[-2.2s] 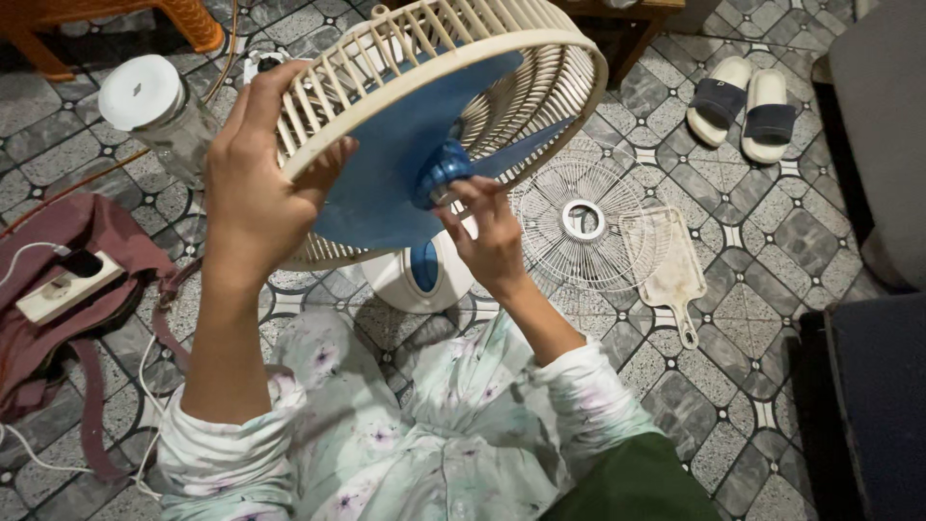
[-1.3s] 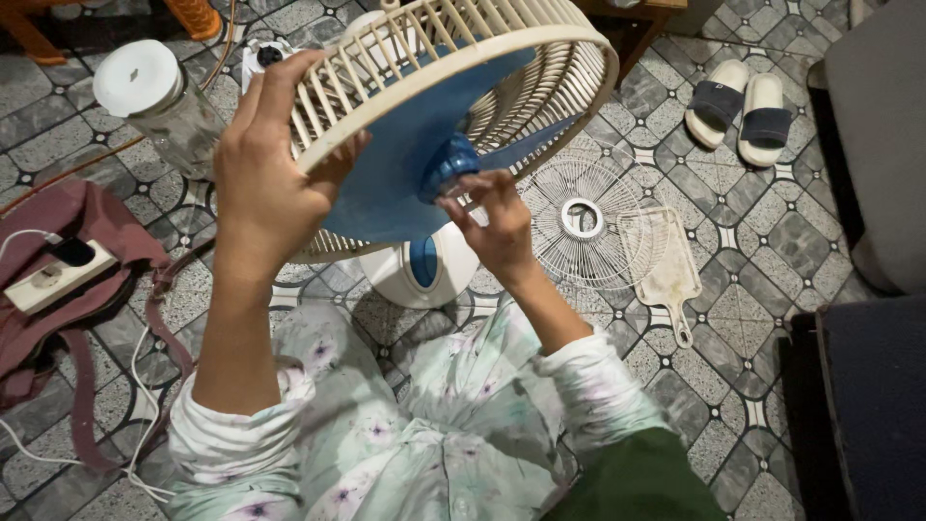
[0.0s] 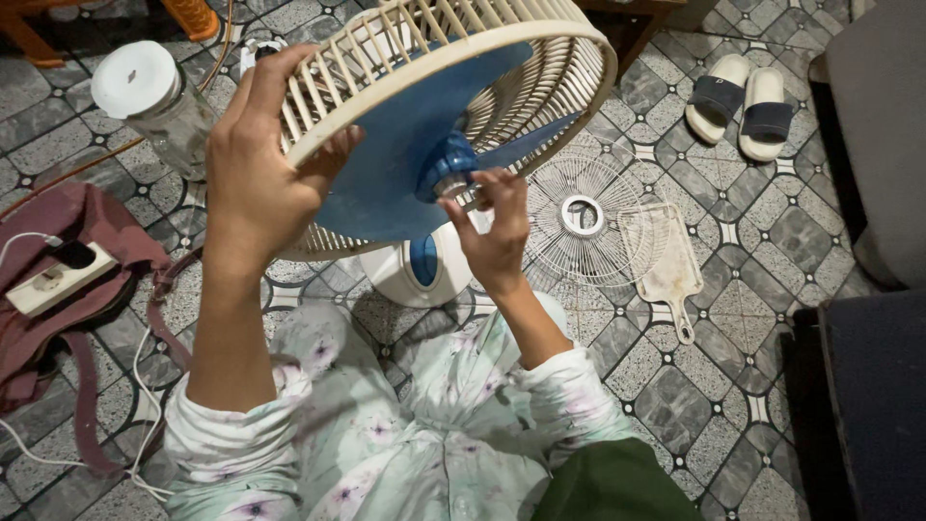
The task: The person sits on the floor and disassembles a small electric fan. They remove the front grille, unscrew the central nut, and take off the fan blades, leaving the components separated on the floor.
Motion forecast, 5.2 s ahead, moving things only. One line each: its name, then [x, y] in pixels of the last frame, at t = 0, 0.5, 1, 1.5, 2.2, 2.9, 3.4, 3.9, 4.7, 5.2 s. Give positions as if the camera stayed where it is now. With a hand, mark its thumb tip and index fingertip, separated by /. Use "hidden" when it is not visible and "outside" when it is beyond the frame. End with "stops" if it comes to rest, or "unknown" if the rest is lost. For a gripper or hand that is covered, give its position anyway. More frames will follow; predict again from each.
left hand: [363, 128]/[314, 56] [355, 127]/[309, 60] [359, 127]/[315, 57] [357, 129]/[312, 57] [357, 120]/[314, 64] [350, 120]/[312, 61] [353, 117]/[314, 56] [355, 120]/[312, 51] [356, 140]/[313, 58] [314, 201]/[271, 151]
right hand: [444, 201]/[474, 178] [444, 204]/[460, 180] [453, 195]/[473, 181] [446, 203]/[470, 179] [448, 202]/[447, 183] [441, 202]/[448, 183] [473, 185]/[456, 194] [441, 194]/[465, 178] [438, 208]/[447, 186] [459, 229]/[474, 205]

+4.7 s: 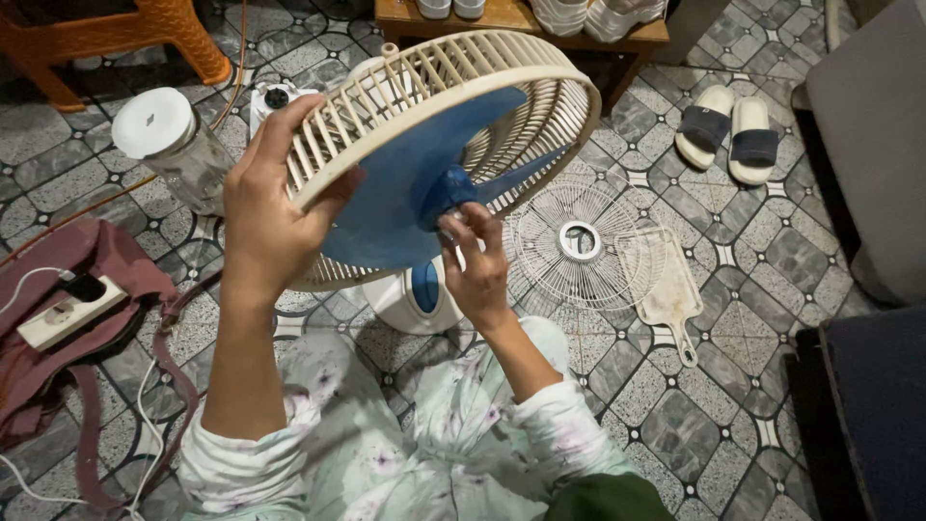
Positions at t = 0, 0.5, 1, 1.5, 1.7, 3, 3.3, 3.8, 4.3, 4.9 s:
white table fan body with rear grille: [434, 166] [430, 166] [421, 168] [350, 212] [363, 259] [394, 283] [393, 282] [393, 285] [393, 286] [403, 290]
blue three-blade fan propeller: [446, 194] [448, 197] [445, 201] [347, 207] [358, 255] [385, 291] [386, 291] [386, 293] [385, 294] [397, 301]
small white blade nut: [453, 217] [457, 219] [457, 222] [349, 201] [359, 252] [377, 287] [373, 283] [375, 290] [375, 291] [443, 285]
left hand: [362, 175]/[323, 104] [323, 232]/[283, 186] [273, 231]/[268, 190] [241, 312]/[251, 314] [297, 357]/[304, 348] [289, 314]/[290, 318] [287, 314]/[289, 318] [283, 318]/[287, 319] [278, 320]/[289, 323] [287, 323]/[300, 331]
right hand: [439, 234]/[447, 213] [460, 252]/[474, 229] [484, 239]/[479, 227] [475, 195]/[478, 176] [473, 221]/[474, 201] [382, 299]/[368, 290] [372, 300]/[366, 281] [386, 309]/[366, 293] [390, 311]/[363, 293] [450, 288]/[451, 274]

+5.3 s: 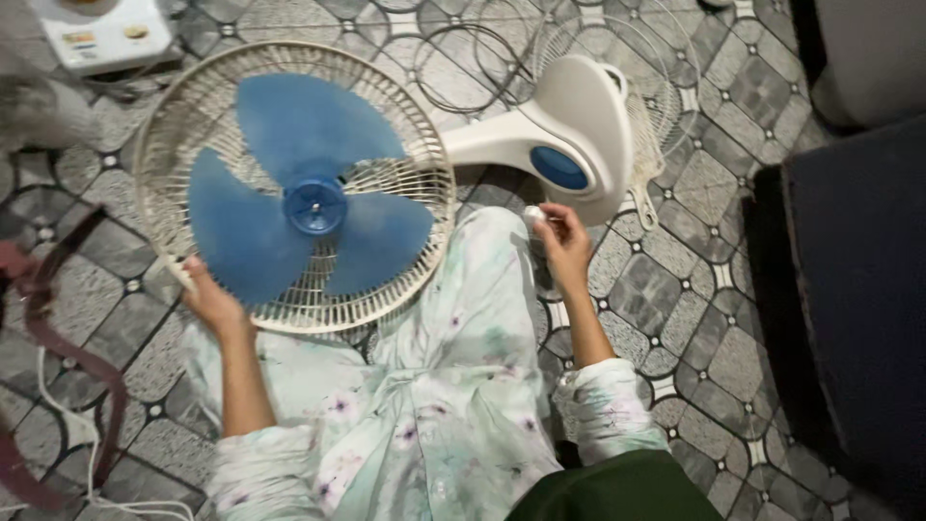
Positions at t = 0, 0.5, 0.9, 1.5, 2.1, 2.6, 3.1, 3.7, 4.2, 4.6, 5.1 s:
white table fan body with rear grille: [315, 188] [301, 195] [297, 196] [304, 197] [298, 190] [327, 183] stops
blue three-blade fan propeller: [314, 205] [294, 211] [283, 209] [290, 208] [290, 203] [307, 205] [299, 207] [296, 202] [296, 200] stops
small white blade nut: [534, 216] [516, 221] [610, 186] [601, 292] [596, 257] stops
round white wire front grille: [608, 98] [608, 98] [644, 98] [655, 231] [641, 268] stops
left hand: [191, 260]/[215, 261] [182, 271]/[199, 263] [176, 265]/[199, 250] [179, 259]/[188, 257] [181, 265]/[192, 263] [200, 259]/[222, 260] [189, 261]/[200, 247] stops
right hand: [539, 224]/[544, 209] [537, 225]/[534, 206] [626, 186]/[638, 173] [615, 289]/[616, 281] [606, 256]/[608, 249] [338, 252]/[302, 205] [307, 239]/[276, 182] [322, 224]/[265, 212] [302, 235]/[272, 185] [288, 216]/[306, 168] [331, 232]/[268, 190]

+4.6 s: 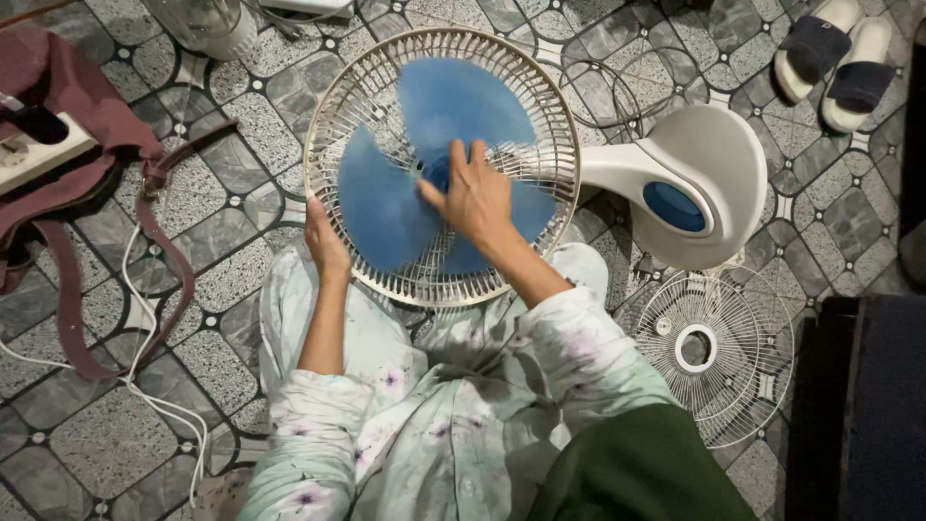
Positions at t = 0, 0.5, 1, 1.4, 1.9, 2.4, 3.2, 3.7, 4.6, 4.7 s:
white table fan body with rear grille: [450, 168] [449, 169] [451, 180] [461, 182] [460, 184] [460, 185] [459, 188] [482, 181] stops
blue three-blade fan propeller: [444, 175] [441, 181] [442, 188] [451, 204] [454, 206] [471, 200] [648, 202] [578, 246] [512, 264] [513, 263]
left hand: [312, 202]/[311, 196] [311, 204]/[315, 194] [314, 202]/[335, 217] [324, 170]/[312, 147] [313, 173]/[324, 171] [310, 171]/[313, 166] [312, 176]/[311, 171] [350, 180]/[311, 152] [522, 259]/[518, 256] [522, 259]/[519, 256]
right hand: [424, 190]/[456, 154] [450, 217]/[418, 162] [455, 208]/[421, 178] [440, 239]/[449, 179] [427, 229]/[469, 180] [445, 225]/[488, 170] [668, 241]/[656, 214] [608, 264]/[591, 246] [546, 259]/[518, 250] [542, 262]/[522, 248]

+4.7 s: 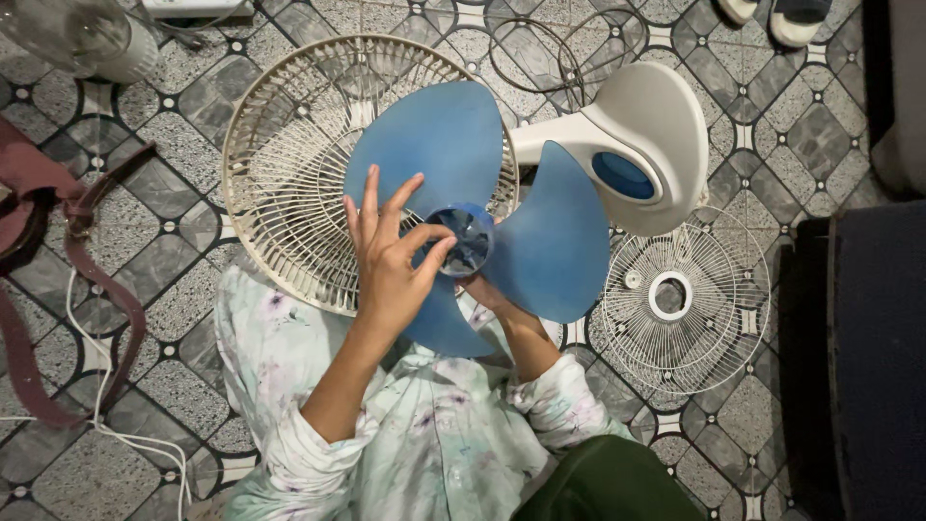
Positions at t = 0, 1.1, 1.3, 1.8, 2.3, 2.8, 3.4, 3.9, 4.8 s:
blue three-blade fan propeller: [457, 240] [482, 232] [475, 230] [472, 228] [479, 243] [483, 257] [484, 256] [578, 190] [553, 198]
left hand: [451, 244]/[446, 241] [470, 242]/[467, 235] [465, 239]/[462, 234] [454, 233]/[454, 229] [463, 253]/[461, 244] [456, 253]/[462, 238] [425, 239]/[398, 205] [359, 219]/[342, 199] [372, 216]/[365, 205]
right hand: [487, 234]/[464, 223] [524, 218]/[480, 211] [520, 230]/[490, 224] [472, 281]/[473, 239] [514, 238]/[479, 224] [522, 228]/[474, 223] [529, 228]/[479, 224] [566, 210]/[535, 197] [546, 230]/[530, 217]

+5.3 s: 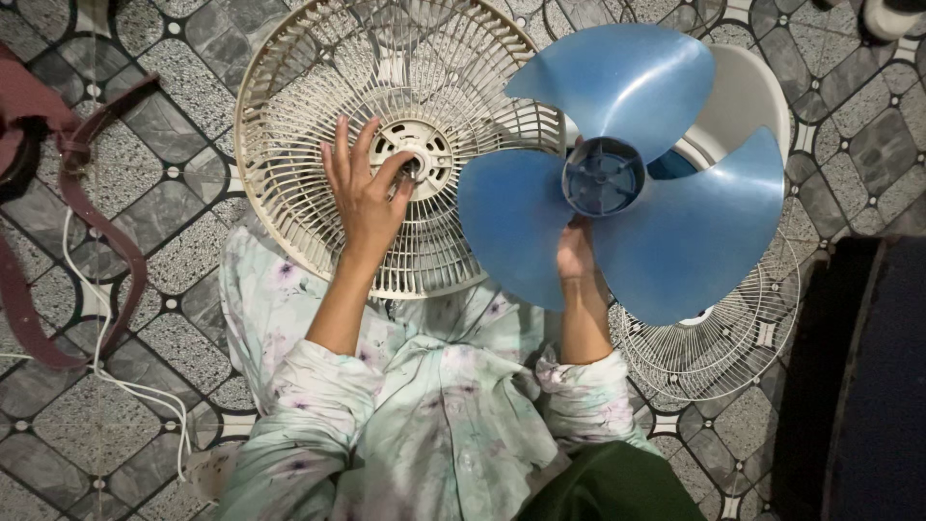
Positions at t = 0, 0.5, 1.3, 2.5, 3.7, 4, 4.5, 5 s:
blue three-blade fan propeller: [603, 177] [596, 177] [591, 174] [584, 172] [574, 165] [580, 159] [573, 157] [567, 162]
left hand: [411, 182]/[410, 161] [417, 176]/[403, 156] [417, 182]/[404, 141] [418, 180]/[399, 143] [386, 187]/[383, 171] [357, 172]/[347, 148] [370, 177]/[336, 135] [374, 187]/[339, 141]

